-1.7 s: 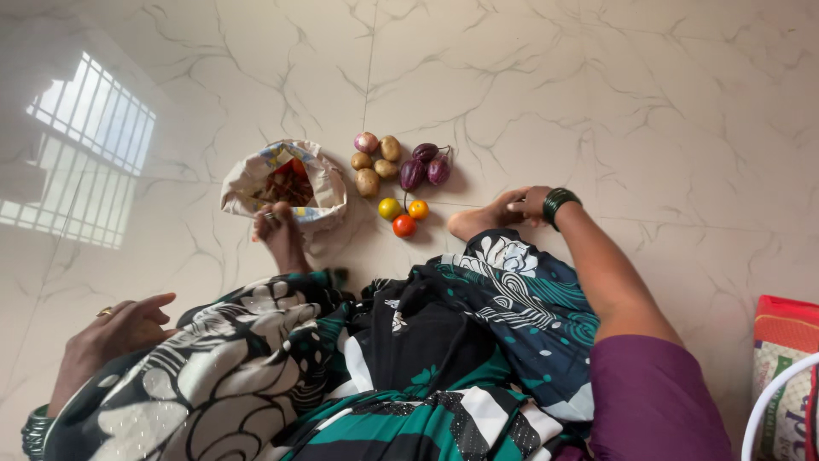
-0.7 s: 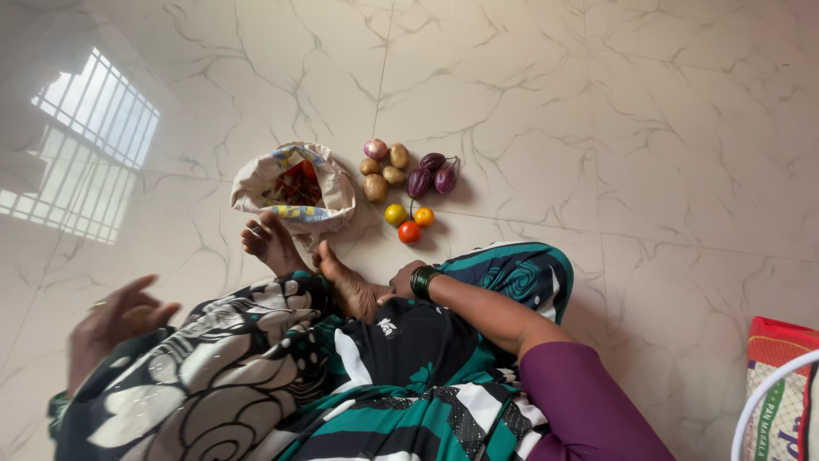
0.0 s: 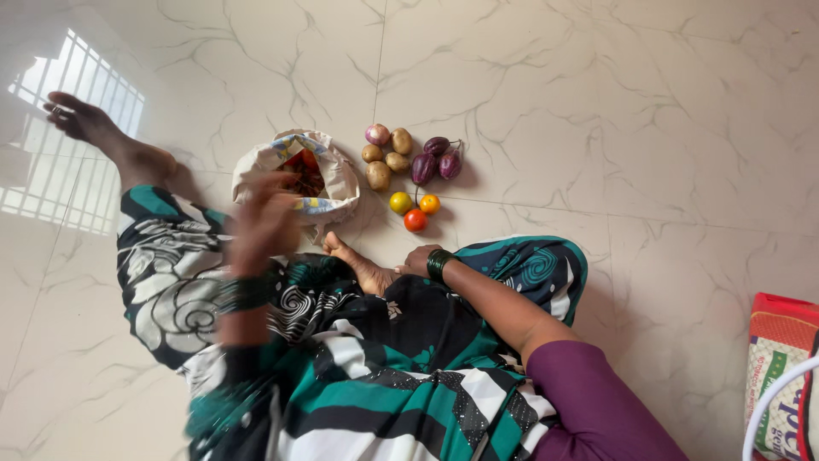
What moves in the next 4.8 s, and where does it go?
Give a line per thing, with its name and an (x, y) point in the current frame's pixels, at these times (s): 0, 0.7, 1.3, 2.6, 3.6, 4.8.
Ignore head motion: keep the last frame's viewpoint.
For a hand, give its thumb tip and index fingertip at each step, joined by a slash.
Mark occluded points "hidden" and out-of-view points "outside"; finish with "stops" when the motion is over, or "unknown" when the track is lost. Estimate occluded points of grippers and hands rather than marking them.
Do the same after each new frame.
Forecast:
left hand: (289, 209)/(281, 183) (387, 278)/(368, 278) (383, 295)/(366, 291) (427, 191)/(422, 188) (431, 188)/(426, 187) (429, 192)/(429, 194)
right hand: (395, 270)/(413, 270) (402, 266)/(413, 265) (392, 279)/(401, 277) (436, 173)/(434, 156) (449, 190)/(444, 161) (442, 181)/(441, 173)

